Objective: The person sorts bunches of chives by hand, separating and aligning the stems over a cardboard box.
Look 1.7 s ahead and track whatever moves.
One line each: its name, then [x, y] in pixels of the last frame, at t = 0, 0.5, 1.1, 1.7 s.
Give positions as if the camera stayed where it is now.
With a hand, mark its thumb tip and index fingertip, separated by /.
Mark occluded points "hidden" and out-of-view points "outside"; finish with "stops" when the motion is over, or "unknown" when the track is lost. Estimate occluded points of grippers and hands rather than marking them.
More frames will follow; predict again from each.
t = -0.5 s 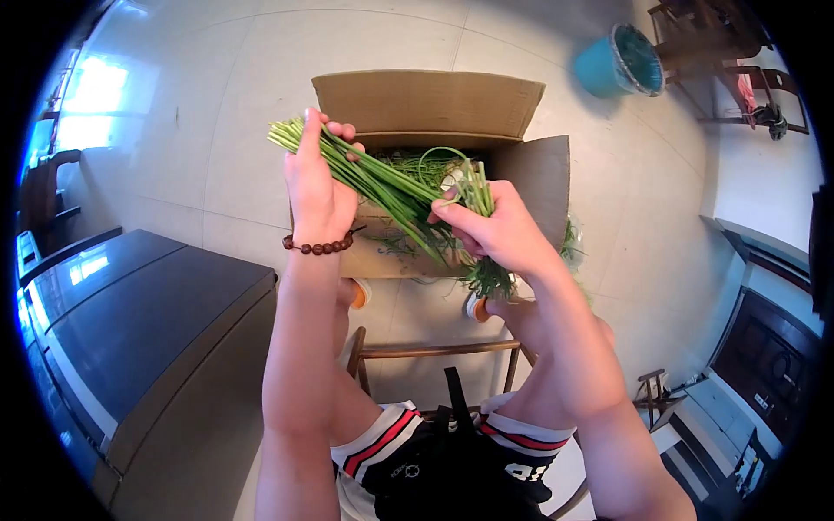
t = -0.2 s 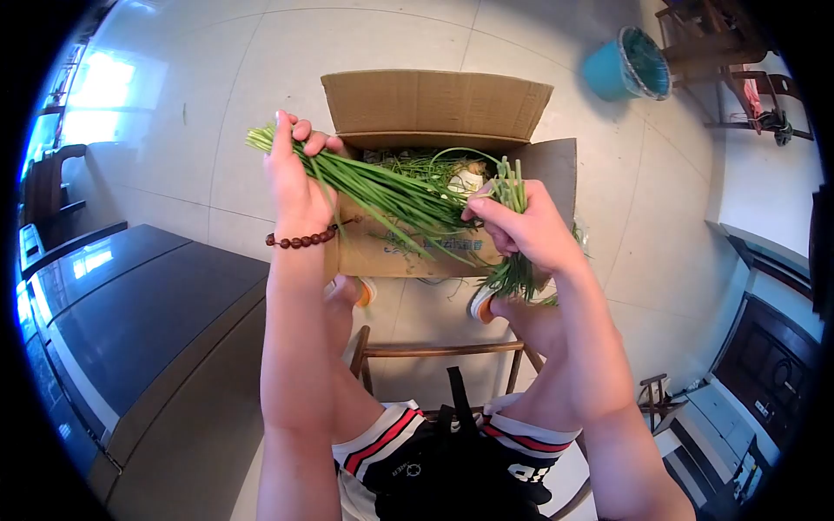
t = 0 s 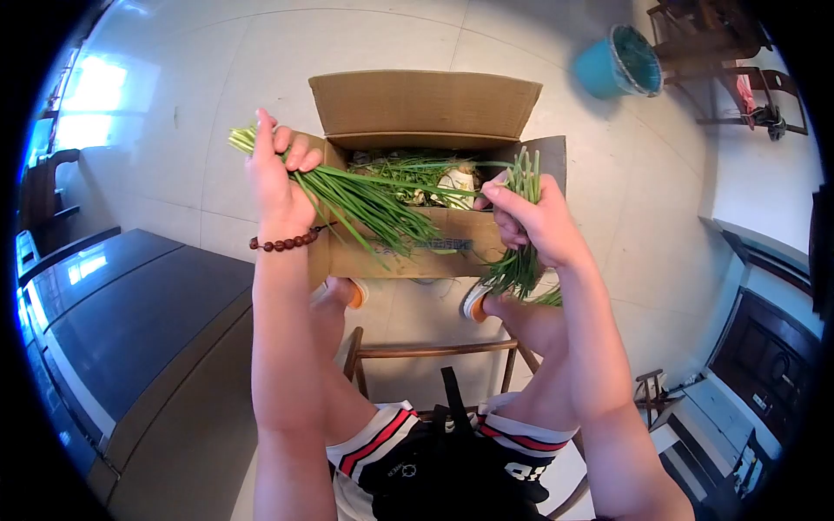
bunch of chives with pale ends: [326, 184] [314, 186] [404, 191] [294, 193]
bunch of dark green chives: [521, 224] [547, 228] [492, 225] [533, 218]
left hand: [259, 113]/[272, 125] [311, 106]/[313, 129] [451, 172]/[452, 164] [267, 120]/[283, 112]
right hand: [487, 189]/[484, 207] [539, 165]/[522, 192] [451, 186]/[452, 209] [495, 168]/[498, 182]

